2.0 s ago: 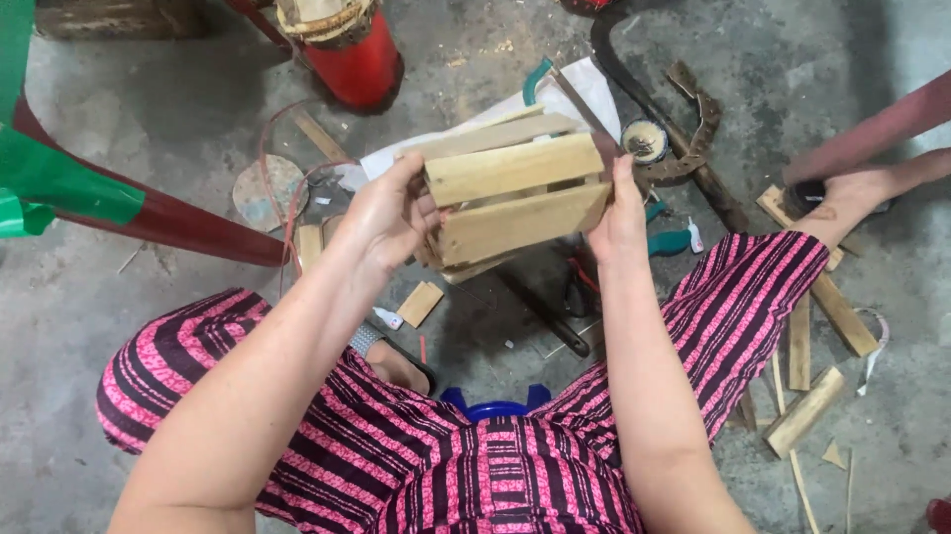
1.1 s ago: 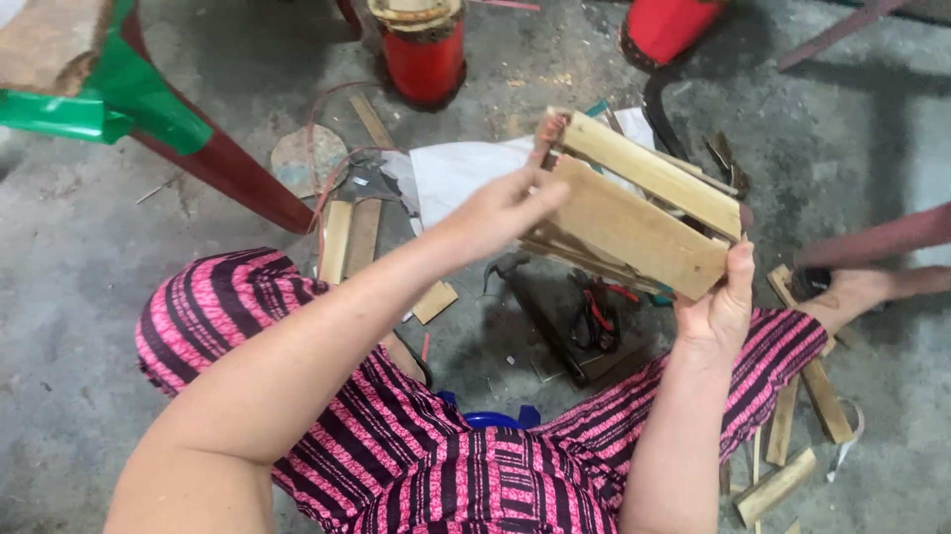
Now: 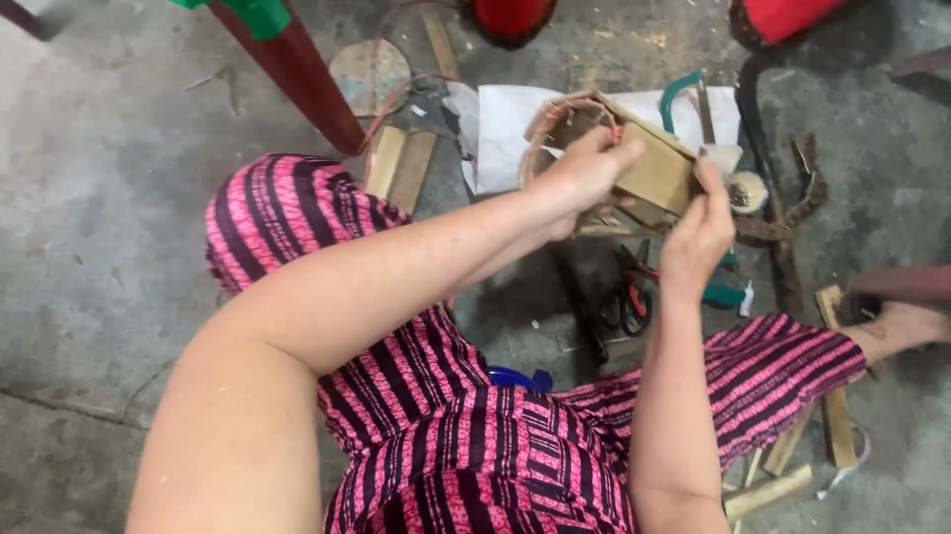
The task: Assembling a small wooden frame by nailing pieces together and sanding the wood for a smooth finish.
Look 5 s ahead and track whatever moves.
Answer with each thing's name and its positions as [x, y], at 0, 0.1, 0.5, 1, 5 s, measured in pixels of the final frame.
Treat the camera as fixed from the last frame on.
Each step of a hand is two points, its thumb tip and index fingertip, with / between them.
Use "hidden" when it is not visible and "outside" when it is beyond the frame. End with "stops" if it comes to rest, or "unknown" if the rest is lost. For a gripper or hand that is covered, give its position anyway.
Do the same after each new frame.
slatted wooden frame: [621, 163] [620, 166] [616, 166] [642, 172] [624, 280]
piece of sandpaper: [719, 160] [669, 151] [659, 156] [690, 170] hidden
left hand: [641, 138]/[633, 142] [620, 131]/[614, 139] [609, 132]/[621, 133] [600, 98]/[617, 133] [563, 263]/[558, 206]
right hand: [704, 201]/[699, 166] [657, 203]/[641, 163] [648, 216]/[639, 172] [687, 206]/[700, 163] unknown

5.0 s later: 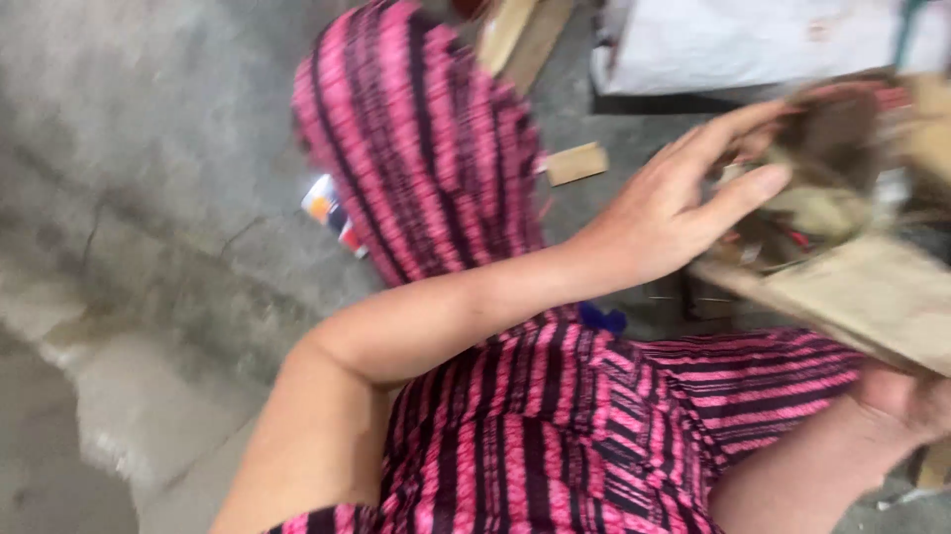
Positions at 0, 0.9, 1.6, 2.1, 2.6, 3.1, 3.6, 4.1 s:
slatted wooden frame: [847, 230] [863, 238] [789, 199] [794, 184] [805, 170] [864, 156] [834, 152] [873, 153]
piece of sandpaper: hidden outside [885, 213] [853, 196] [931, 197] [836, 192] outside outside
left hand: [762, 189]/[772, 110] [867, 247]/[860, 198] [807, 192]/[756, 157] [769, 152]/[738, 137] [797, 138]/[761, 138] [849, 118]/[807, 117] [832, 125]/[789, 108] [859, 175]/[839, 139]

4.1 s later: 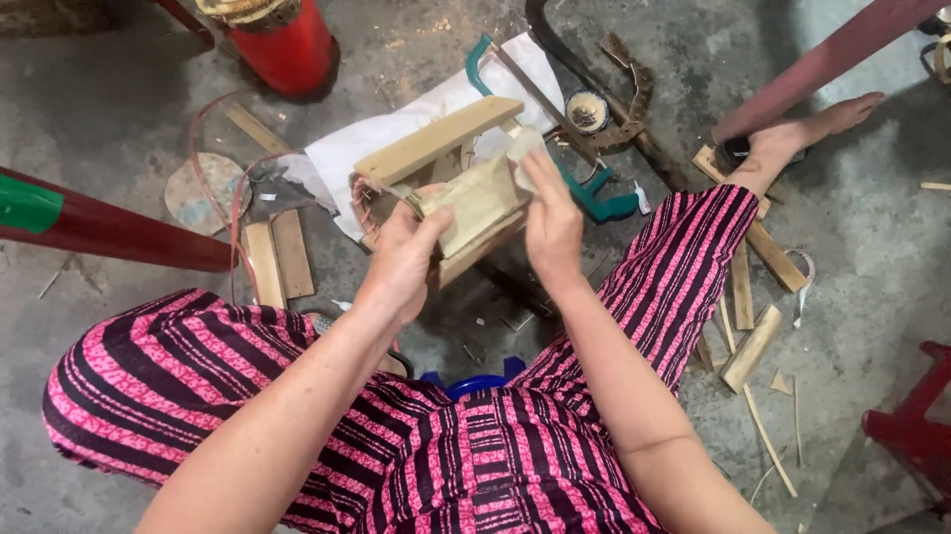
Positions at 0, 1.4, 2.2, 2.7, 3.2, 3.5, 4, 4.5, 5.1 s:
slatted wooden frame: [449, 190] [511, 202] [532, 200] [510, 208] [461, 194] stops
piece of sandpaper: [525, 151] [606, 152] [638, 169] [616, 173] [472, 205] [471, 202] [536, 165] [481, 203] [570, 170]
left hand: [445, 212]/[434, 191] [498, 282]/[499, 251] [482, 222]/[475, 205] [466, 220]/[461, 198] [467, 236]/[460, 214] [474, 243]/[468, 220] [476, 243]/[467, 205] [475, 243]/[465, 200] [473, 255]/[466, 216]
right hand: [533, 196]/[511, 165] [612, 167]/[593, 167] [628, 179]/[607, 178] [616, 188]/[602, 183] [497, 228]/[475, 203] [497, 221]/[472, 200] [529, 199]/[515, 182] [503, 222]/[481, 197] [571, 185]/[571, 163]

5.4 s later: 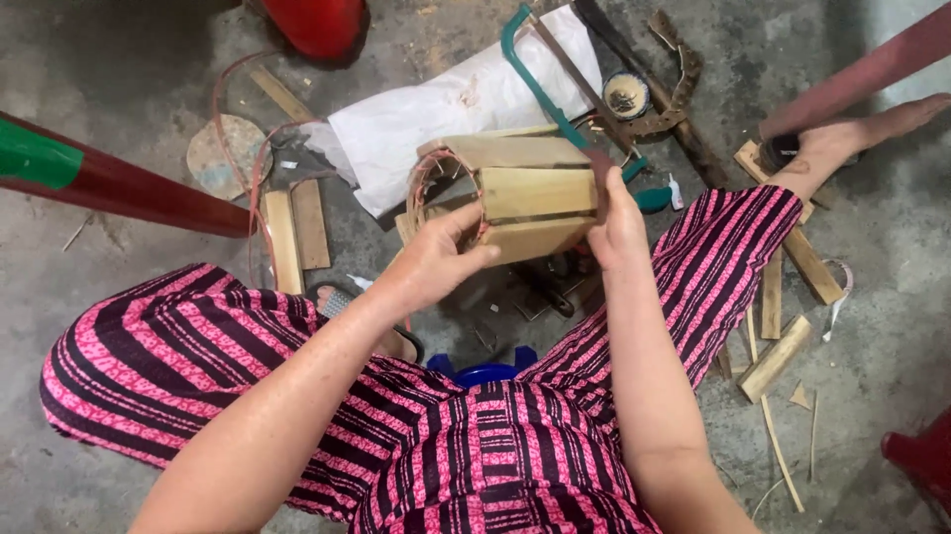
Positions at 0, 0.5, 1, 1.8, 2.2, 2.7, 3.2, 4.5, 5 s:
slatted wooden frame: [508, 196] [547, 190] [538, 193] [504, 182] [499, 192] [508, 204] [567, 185] [529, 199] [478, 195]
piece of sandpaper: [600, 172] [644, 167] [642, 170] [623, 198] [603, 213] [588, 198] hidden hidden [606, 188]
left hand: [497, 260]/[497, 206] [490, 251]/[495, 206] [481, 252]/[489, 208] [430, 243]/[455, 202] [435, 246]/[457, 220] [445, 253]/[466, 224] [442, 241]/[463, 200] [460, 214]/[456, 188] [451, 218]/[442, 196]
right hand: [615, 170]/[593, 162] [657, 178]/[633, 178] [655, 178]/[631, 173] [646, 190]/[649, 168] [621, 185]/[610, 184] [599, 186]/[584, 200] [681, 181]/[656, 187] [628, 184]/[610, 193] [615, 191]/[654, 160]

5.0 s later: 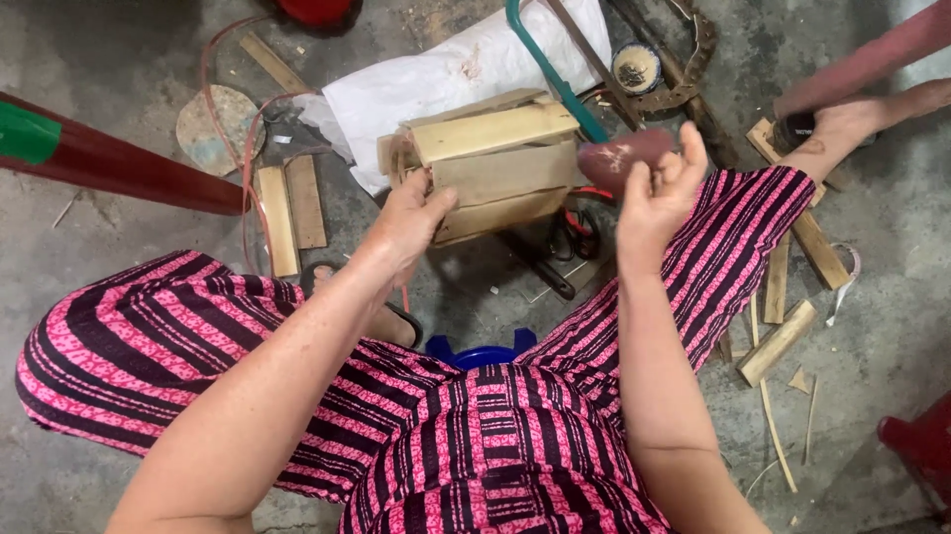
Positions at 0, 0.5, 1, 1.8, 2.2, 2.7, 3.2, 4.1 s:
slatted wooden frame: [484, 166] [488, 165] [482, 174] [492, 157] [509, 147] [520, 154] [525, 157] [505, 177]
piece of sandpaper: [621, 160] [580, 131] [553, 136] [504, 167] [620, 111] [583, 147] [655, 127] [589, 154]
left hand: [456, 190]/[446, 167] [480, 201]/[461, 173] [473, 208]/[464, 180] [453, 188]/[447, 167] [477, 156]/[448, 149] [486, 160]/[462, 153] [505, 174]/[471, 156] [494, 237]/[493, 212]
right hand: [631, 164]/[675, 130] [569, 167]/[557, 140] [546, 167]/[529, 140] [518, 189]/[498, 163] [616, 157]/[611, 118] [580, 175]/[562, 143] [639, 178]/[630, 141] [578, 182]/[556, 160]

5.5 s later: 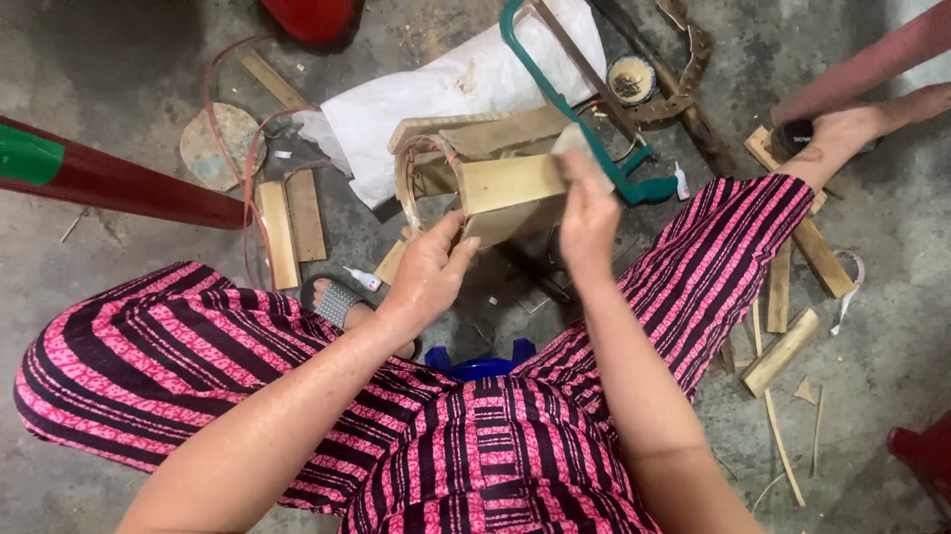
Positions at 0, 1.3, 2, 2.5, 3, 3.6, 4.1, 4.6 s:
slatted wooden frame: [490, 178] [506, 189] [510, 183] [532, 190] [572, 177] [524, 183] [517, 194] [496, 206]
piece of sandpaper: [576, 154] [538, 146] [659, 164] [643, 163] [698, 150] [666, 136] [641, 152] [603, 168]
left hand: [473, 237]/[472, 212] [483, 252]/[487, 233] [478, 248]/[482, 226] [494, 262]/[499, 244] [456, 223]/[463, 202] [389, 150]/[438, 166] [444, 193]/[462, 183] [428, 196]/[430, 187]
right hand: [577, 178]/[557, 154] [555, 185]/[537, 156] [664, 165]/[683, 158] [642, 168]/[621, 168] [687, 172]/[670, 169] [640, 181]/[651, 161] [622, 183]/[627, 165] [604, 194]/[584, 179]

